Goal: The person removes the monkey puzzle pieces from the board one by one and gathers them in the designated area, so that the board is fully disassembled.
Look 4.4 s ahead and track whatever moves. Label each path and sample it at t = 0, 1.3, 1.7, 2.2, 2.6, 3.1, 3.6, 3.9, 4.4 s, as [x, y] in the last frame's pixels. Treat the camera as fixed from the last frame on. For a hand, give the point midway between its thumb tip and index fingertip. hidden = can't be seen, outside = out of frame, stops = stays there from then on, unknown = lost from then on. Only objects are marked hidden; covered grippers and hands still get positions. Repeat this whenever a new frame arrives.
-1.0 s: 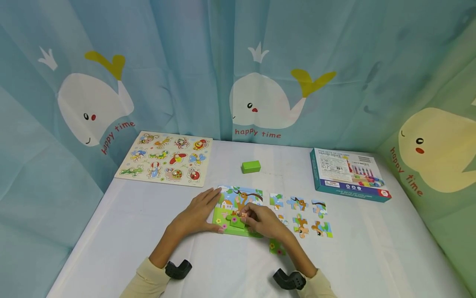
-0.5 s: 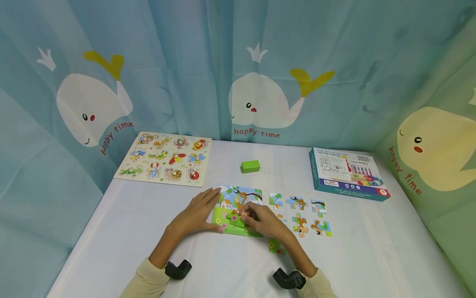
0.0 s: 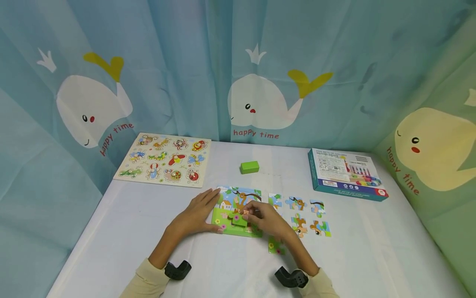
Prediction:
green jigsaw edge piece with pink flower: [239, 219] [301, 243] [303, 249] stops
right hand: [252, 216] [316, 238] [319, 245] [320, 246] [321, 248] [322, 247] [321, 247] [317, 238] [284, 214]

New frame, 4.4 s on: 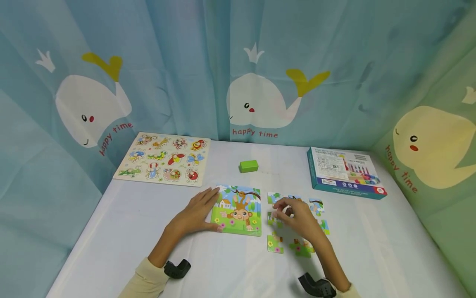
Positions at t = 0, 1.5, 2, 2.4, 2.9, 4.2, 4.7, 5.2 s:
green jigsaw corner piece: [254, 225] [252, 224] [252, 221] [253, 218] [255, 214] [328, 248] [327, 249] hidden
right hand: [283, 213] [257, 221] [257, 220] [260, 216] [266, 210] [340, 240] [339, 243] unknown

